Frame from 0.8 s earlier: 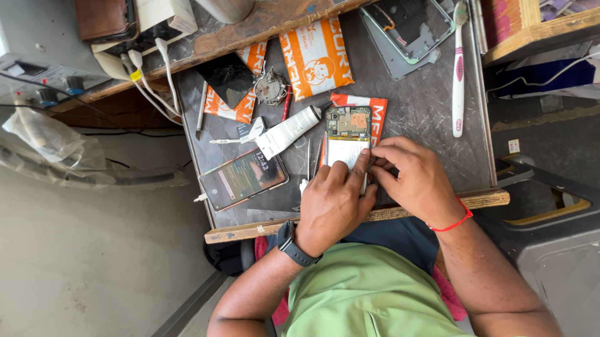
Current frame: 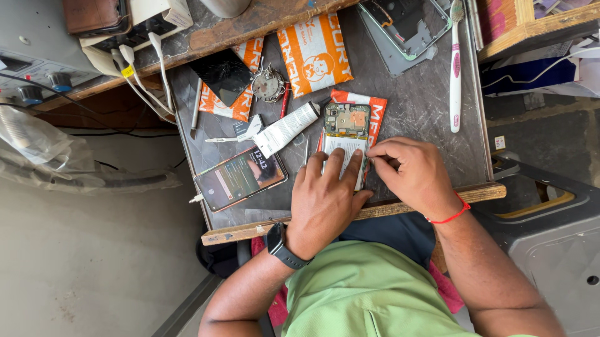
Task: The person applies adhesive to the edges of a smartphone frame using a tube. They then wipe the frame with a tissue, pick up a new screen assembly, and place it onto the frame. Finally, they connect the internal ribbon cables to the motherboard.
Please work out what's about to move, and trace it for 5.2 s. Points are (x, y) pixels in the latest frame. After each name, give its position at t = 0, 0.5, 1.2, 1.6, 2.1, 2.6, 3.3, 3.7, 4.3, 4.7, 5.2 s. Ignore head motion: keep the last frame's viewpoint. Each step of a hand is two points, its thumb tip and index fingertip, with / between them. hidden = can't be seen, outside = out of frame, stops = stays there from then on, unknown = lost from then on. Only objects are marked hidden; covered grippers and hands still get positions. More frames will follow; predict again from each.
left hand: (367, 196)/(359, 152) (355, 189)/(353, 158) (350, 195)/(340, 156) (352, 197)/(339, 156) (350, 200)/(339, 156) (349, 200)/(339, 156) (349, 199)/(338, 157) (348, 199)/(338, 156) (352, 182)/(339, 144) (352, 170)/(341, 125) (354, 161)/(342, 135)
right hand: (375, 156)/(370, 149) (378, 160)/(374, 154) (365, 164)/(363, 140) (352, 168)/(358, 133) (352, 166)/(362, 133) (352, 167)/(358, 129) (359, 171)/(363, 135) (361, 172)/(362, 133) (362, 177)/(363, 132) stops

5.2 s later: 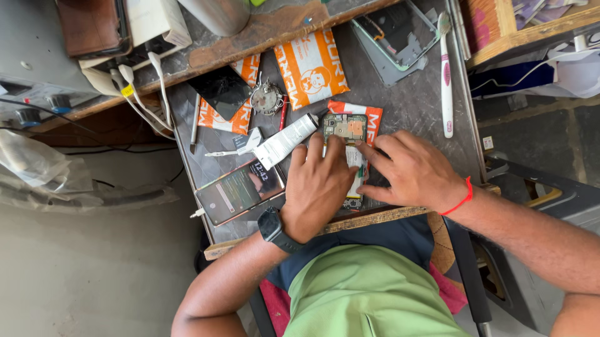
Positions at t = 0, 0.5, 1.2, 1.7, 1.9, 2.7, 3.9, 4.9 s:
mint green phone frame: (397, 33) (397, 33) (397, 33) (394, 34) (396, 34) (400, 51) (465, 103) (352, 160)
black plastic motherboard cover: (393, 23) (393, 23) (393, 23) (393, 23) (393, 23) (393, 23) (395, 44) (287, 159)
left hand: (353, 173)/(339, 148) (354, 171)/(342, 154) (300, 164)/(289, 125) (294, 155)/(274, 121) (294, 156)/(273, 123) (406, 151)/(394, 98) (381, 75)/(383, 32) (333, 176)/(319, 135)
right hand: (362, 191)/(362, 146) (362, 193)/(362, 151) (375, 172)/(374, 155) (408, 77)/(404, 65) (406, 76)/(408, 71) (407, 88)/(412, 84) (473, 159)/(485, 158) (349, 216)/(345, 210)

